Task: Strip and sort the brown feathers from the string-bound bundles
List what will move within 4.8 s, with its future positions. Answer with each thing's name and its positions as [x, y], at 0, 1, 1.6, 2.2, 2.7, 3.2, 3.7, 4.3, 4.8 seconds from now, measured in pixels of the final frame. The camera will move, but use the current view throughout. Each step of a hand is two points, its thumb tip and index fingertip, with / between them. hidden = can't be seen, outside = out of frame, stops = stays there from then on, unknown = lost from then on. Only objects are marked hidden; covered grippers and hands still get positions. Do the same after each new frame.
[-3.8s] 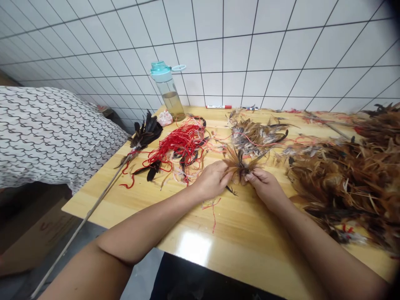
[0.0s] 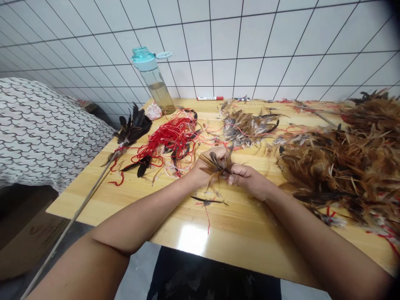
small string-bound brown feather bundle: [220, 167] [236, 150] [216, 180] [235, 151] [232, 151] [235, 151] [237, 152] [235, 154] [232, 156]
right hand: [227, 177]/[232, 185] [237, 158]/[241, 167] [225, 177]/[230, 186] [234, 167]/[240, 172] [232, 165]/[237, 170] [229, 167]/[234, 174] [230, 164]/[236, 172] [231, 163]/[228, 175] [222, 171]/[224, 174]

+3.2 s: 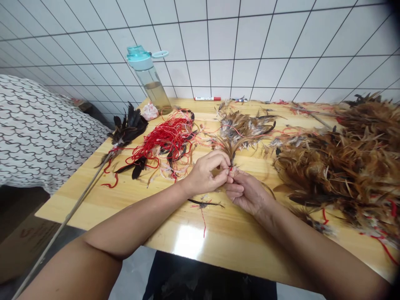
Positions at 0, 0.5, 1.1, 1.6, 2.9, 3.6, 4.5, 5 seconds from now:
small string-bound brown feather bundle: [231, 153] [233, 154] [231, 156] [228, 158] [231, 160] [228, 163] [229, 160] [230, 160]
left hand: [228, 171]/[227, 174] [229, 164]/[225, 167] [229, 164]/[223, 165] [224, 168]/[220, 167] [227, 171]/[227, 168] [227, 173]/[225, 173] [229, 168]/[226, 167] [230, 170]/[228, 168]
right hand: [225, 170]/[230, 176] [226, 166]/[232, 175] [227, 165]/[224, 177] [218, 173]/[220, 176] [226, 171]/[226, 180] [227, 176]/[225, 181] [228, 169]/[231, 177] [227, 165]/[233, 174]

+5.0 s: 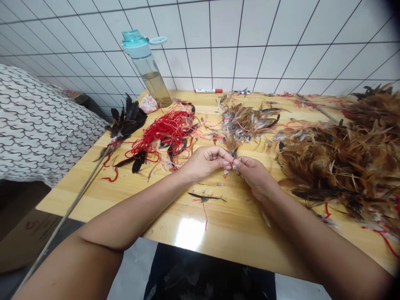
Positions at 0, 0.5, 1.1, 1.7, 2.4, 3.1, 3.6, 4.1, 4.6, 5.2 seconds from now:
small string-bound brown feather bundle: [233, 154] [233, 152] [234, 152] [229, 157] [229, 161] [230, 157] [229, 161] [228, 160] [228, 161] [228, 164]
left hand: [233, 164]/[230, 162] [229, 162]/[228, 159] [227, 158]/[226, 155] [221, 160]/[224, 160] [227, 165]/[227, 160] [228, 163]/[228, 161] [229, 161]/[228, 161] [229, 156]/[225, 157] [232, 158]/[223, 156] [231, 163]/[225, 162]
right hand: [230, 159]/[235, 169] [229, 158]/[236, 167] [227, 160]/[234, 166] [231, 162]/[229, 162] [232, 164]/[229, 165] [231, 164]/[228, 164] [233, 165]/[229, 164] [232, 163]/[228, 162] [230, 163]/[229, 164] [231, 165]/[230, 166]

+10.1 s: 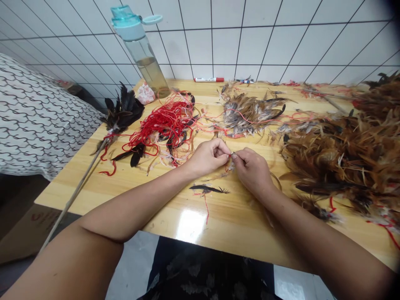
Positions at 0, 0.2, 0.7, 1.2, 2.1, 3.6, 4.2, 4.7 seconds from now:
left hand: [228, 159]/[227, 154] [226, 157]/[226, 153] [225, 154]/[230, 156] [223, 153]/[223, 152] [226, 158]/[227, 159] [221, 153]/[224, 154] [221, 152]/[221, 149] [225, 156]/[225, 152]
right hand: [235, 156]/[234, 166] [235, 156]/[235, 166] [231, 159]/[229, 166] [237, 153]/[233, 154] [235, 159]/[230, 160] [236, 158]/[236, 163] [232, 158]/[230, 159] [234, 158]/[234, 167]

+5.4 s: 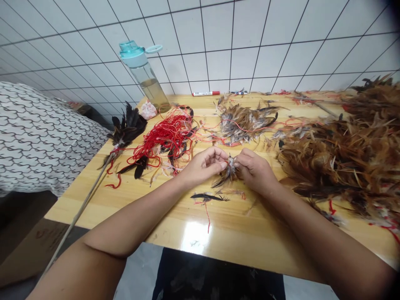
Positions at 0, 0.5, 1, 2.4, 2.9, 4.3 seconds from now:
small string-bound brown feather bundle: [229, 172] [228, 176] [229, 180] [220, 149] [224, 149] [237, 148]
left hand: [228, 166]/[226, 160] [228, 162]/[222, 166] [226, 162]/[219, 167] [231, 163]/[222, 162] [228, 162]/[223, 163] [229, 162]/[228, 156]
right hand: [237, 163]/[235, 171] [238, 167]/[231, 174] [239, 170]/[234, 177] [228, 166]/[225, 163] [228, 167]/[227, 172] [235, 158]/[235, 166]

